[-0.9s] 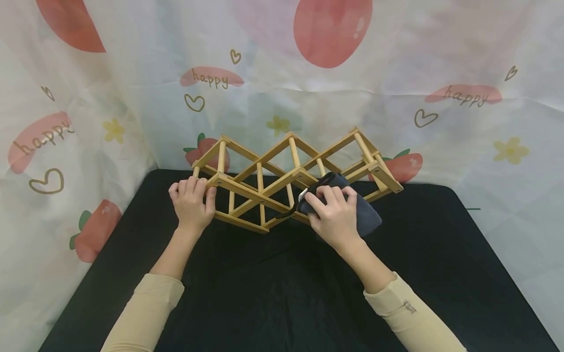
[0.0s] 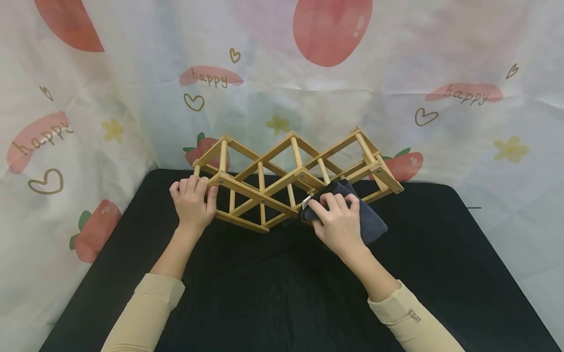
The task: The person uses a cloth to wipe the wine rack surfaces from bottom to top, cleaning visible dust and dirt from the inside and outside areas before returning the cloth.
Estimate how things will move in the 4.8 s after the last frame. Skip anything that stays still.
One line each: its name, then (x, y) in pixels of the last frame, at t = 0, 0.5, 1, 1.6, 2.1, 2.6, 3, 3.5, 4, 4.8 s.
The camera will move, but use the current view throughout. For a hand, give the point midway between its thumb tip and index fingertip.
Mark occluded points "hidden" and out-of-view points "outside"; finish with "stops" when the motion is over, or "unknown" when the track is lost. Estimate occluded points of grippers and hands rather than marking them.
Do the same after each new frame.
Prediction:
wooden lattice wine rack: (295, 180) (296, 179) (296, 180) (303, 180) (309, 181) stops
dark blue cloth: (352, 213) (334, 202) (344, 209) (353, 213) (350, 207) (356, 212) (358, 215) (348, 207) (359, 214) (347, 204)
left hand: (222, 186) (222, 185) (223, 185) (229, 179) (238, 179) stops
right hand: (322, 206) (306, 196) (315, 203) (324, 206) (320, 199) (328, 204) (330, 206) (317, 199) (329, 206) (320, 195)

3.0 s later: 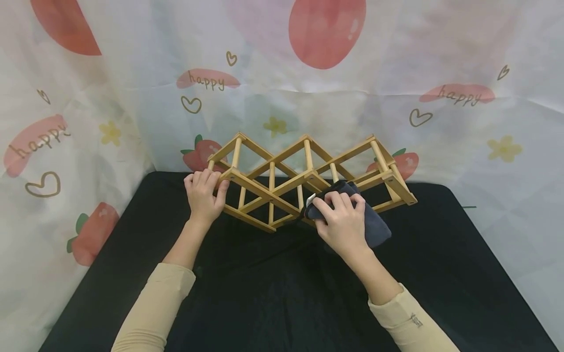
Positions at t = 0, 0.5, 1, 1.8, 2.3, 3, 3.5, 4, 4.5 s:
dark blue cloth: (354, 215) (344, 206) (355, 213) (343, 204) (363, 216) (428, 258) (432, 275) stops
right hand: (326, 206) (313, 199) (325, 206) (316, 195) (336, 206) (401, 230) (408, 246) (404, 249) (401, 250)

